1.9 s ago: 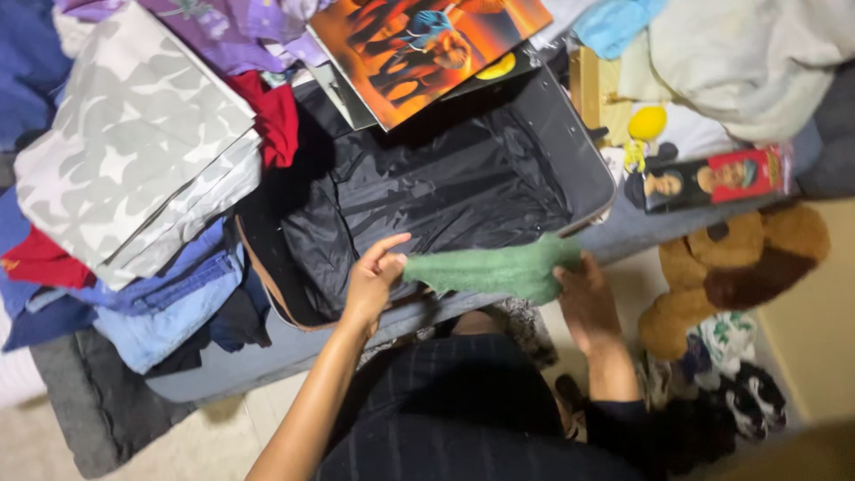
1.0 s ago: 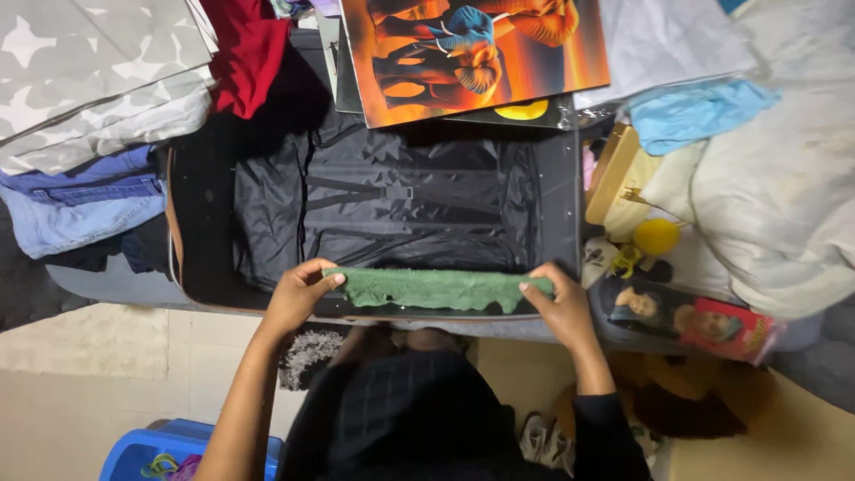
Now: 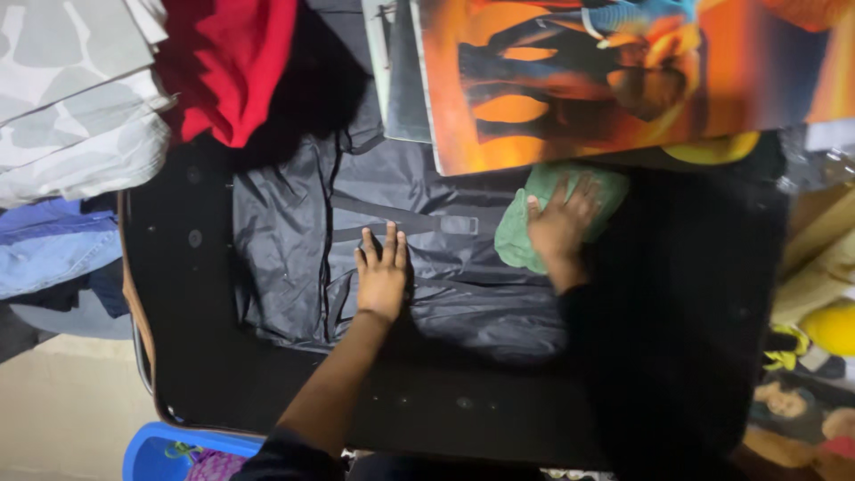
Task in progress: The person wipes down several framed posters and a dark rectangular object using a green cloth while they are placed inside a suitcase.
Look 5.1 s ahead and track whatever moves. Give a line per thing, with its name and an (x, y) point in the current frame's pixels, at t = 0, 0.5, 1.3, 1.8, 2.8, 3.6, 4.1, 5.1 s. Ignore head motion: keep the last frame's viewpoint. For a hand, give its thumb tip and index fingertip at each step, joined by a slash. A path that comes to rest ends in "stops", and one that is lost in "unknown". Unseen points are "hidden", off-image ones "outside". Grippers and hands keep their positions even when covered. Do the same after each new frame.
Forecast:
green cloth: (548, 214) (419, 196) (405, 196) (401, 254) (212, 236) (525, 236) (471, 363) (611, 354)
left hand: (400, 268)/(400, 229) (404, 281)/(401, 238) (400, 270)/(399, 240) (376, 322)/(321, 272) (368, 348)/(342, 319) (357, 363)/(333, 312) (368, 362)/(360, 322) (414, 335)/(435, 327)
right hand: (532, 202)/(568, 177) (440, 212)/(416, 187) (429, 227)/(395, 218) (471, 241)/(455, 220) (289, 242)/(258, 240) (553, 252)/(554, 235) (511, 353)/(474, 359) (606, 334)/(611, 325)

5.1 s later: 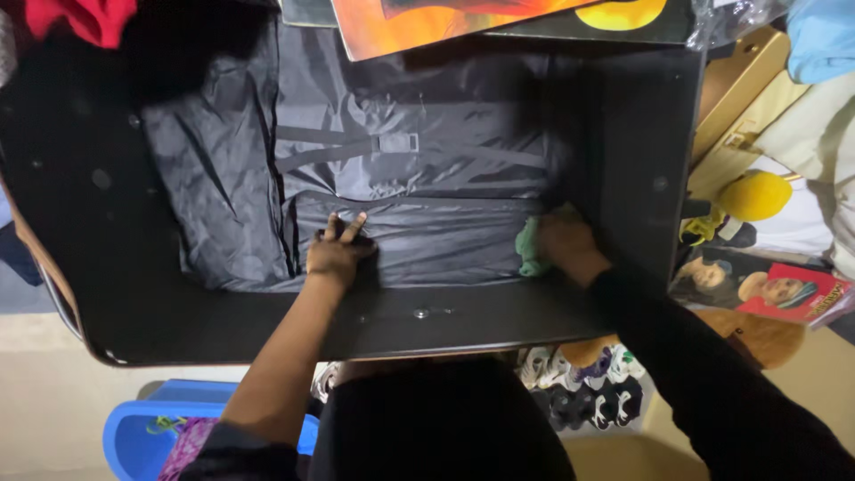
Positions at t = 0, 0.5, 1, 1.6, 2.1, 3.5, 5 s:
green cloth: (532, 246) (554, 192) (409, 232) stops
left hand: (354, 256)/(375, 249) (362, 253)/(373, 244) (437, 305)/(424, 268) (427, 293)/(415, 283) (425, 293)/(412, 287) stops
right hand: (536, 244)/(540, 236) (563, 216)/(555, 187) (503, 219)/(496, 214) (533, 200)/(539, 199) (548, 195)/(547, 198) (520, 249)/(520, 247) (551, 237)/(554, 234)

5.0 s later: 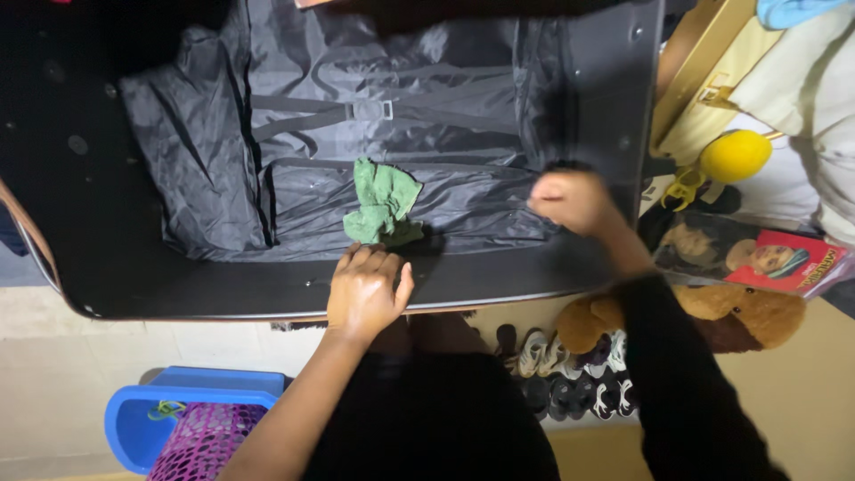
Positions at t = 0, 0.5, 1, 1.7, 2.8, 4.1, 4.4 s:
green cloth: (382, 203) (382, 203) (370, 186) (511, 89) (364, 117) hidden (467, 58)
left hand: (407, 264)/(395, 262) (405, 261)/(394, 261) (402, 265)/(391, 270) (403, 269)/(392, 272) (419, 270)/(406, 275) (189, 282)/(184, 276) (191, 283)/(186, 279)
right hand: (537, 209)/(541, 207) (602, 302)/(600, 295) (367, 218)/(356, 215) (530, 97)/(524, 82) (400, 129)/(385, 117) (448, 37)/(454, 22) (462, 44)/(463, 31)

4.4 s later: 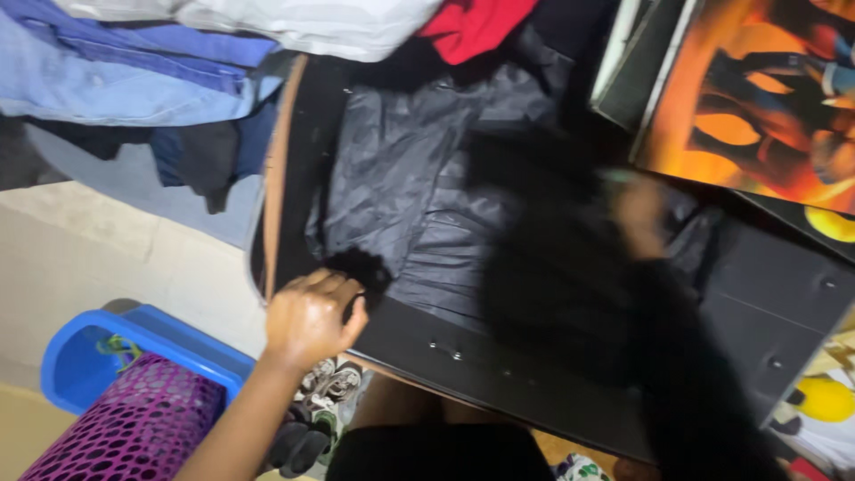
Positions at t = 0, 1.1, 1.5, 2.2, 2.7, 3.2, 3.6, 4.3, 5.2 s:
green cloth: (617, 180) (310, 223) (482, 335) (642, 402) (623, 381) (825, 242) (655, 366) (738, 322) (731, 135)
orange elephant poster: (761, 100) (761, 100) (761, 100) (761, 100) (761, 100) (761, 100) (761, 100) (761, 100) outside
left hand: (362, 299)/(354, 291) (353, 310)/(354, 265) (347, 299)/(346, 255) (356, 285)/(357, 251) (517, 343)/(508, 312) (513, 331)/(503, 308) (514, 324)/(502, 302) (555, 351)/(562, 344) (634, 284)/(647, 269)
right hand: (620, 169)/(623, 158) (340, 270)/(331, 245) (479, 343)/(477, 331) (581, 400)/(581, 390) (631, 395)/(624, 400) (794, 278)/(793, 274) (681, 367)/(677, 367) (792, 304)/(785, 269) (777, 115)/(759, 109)

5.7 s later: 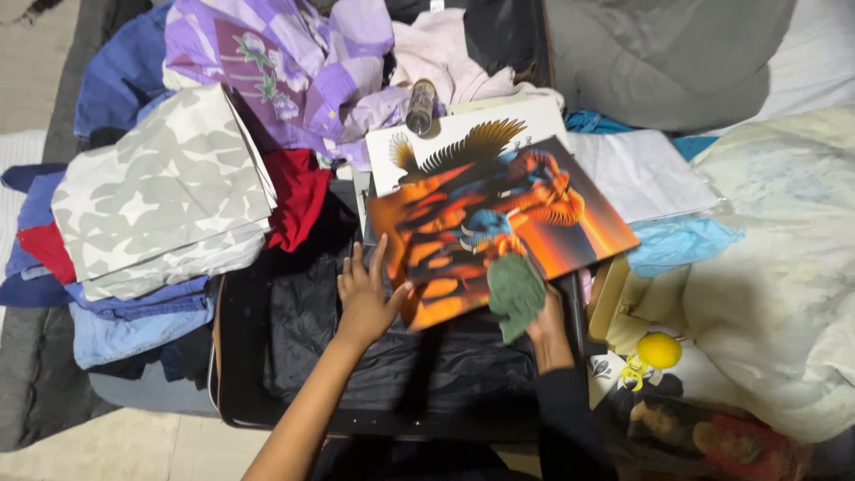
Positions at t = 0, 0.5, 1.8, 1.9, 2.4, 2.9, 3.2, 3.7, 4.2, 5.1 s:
green cloth: (516, 293) (578, 383) (492, 292) (556, 246) (488, 202) (596, 206) (528, 346) (577, 240) (480, 281) (432, 264)
orange elephant poster: (497, 230) (496, 340) (478, 430) (475, 445) (495, 475) (486, 462) (464, 428) (482, 433) (443, 421) (427, 367)
left hand: (413, 287)/(386, 238) (404, 296)/(393, 244) (385, 366)/(402, 342) (386, 375)/(407, 356) (399, 408)/(410, 423) (392, 412)/(401, 427) (375, 388)/(379, 411) (400, 393)/(411, 405) (432, 225)/(406, 192) (372, 196)/(365, 202)
right hand: (534, 275)/(520, 266) (590, 353)/(586, 347) (492, 339)/(473, 304) (527, 293)/(515, 254) (491, 262)/(453, 231) (573, 261)/(574, 214) (521, 379)/(518, 351) (567, 188)/(574, 171) (465, 196)/(479, 199) (444, 296)/(427, 263)

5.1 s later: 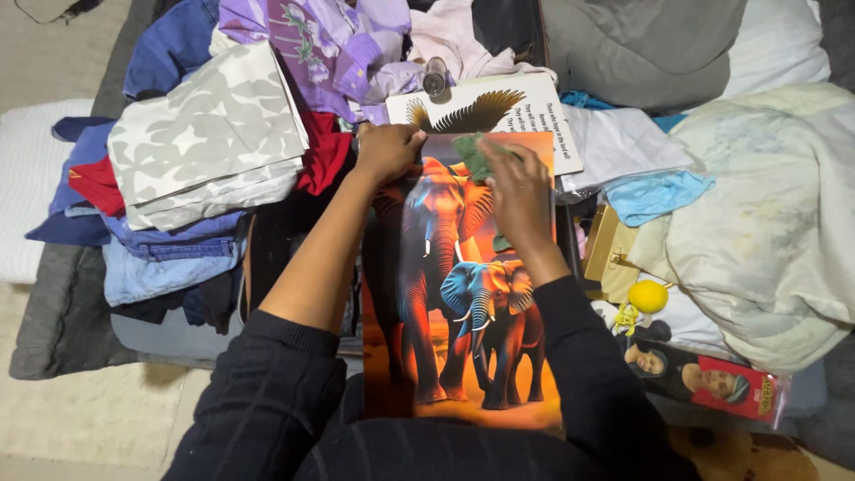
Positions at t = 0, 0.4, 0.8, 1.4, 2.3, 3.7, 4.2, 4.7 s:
green cloth: (476, 158) (426, 274) (401, 290) (391, 340) (528, 203) (495, 259) (556, 175) (440, 239)
orange elephant poster: (461, 278) (460, 270) (467, 270) (464, 260) (462, 267) (443, 272) (487, 220) (526, 283)
left hand: (421, 136)/(413, 146) (427, 151)/(442, 128) (437, 156)/(455, 136) (425, 150)/(439, 129) (424, 157)/(437, 135) (404, 168)/(413, 145) (378, 172)/(384, 143) (419, 258)/(415, 228)
right hand: (484, 184)/(471, 157) (463, 289)/(429, 284) (426, 309)/(403, 303) (405, 354)/(381, 343) (538, 238)/(527, 208) (505, 278)/(500, 250) (553, 185)/(568, 161) (458, 236)/(454, 219)

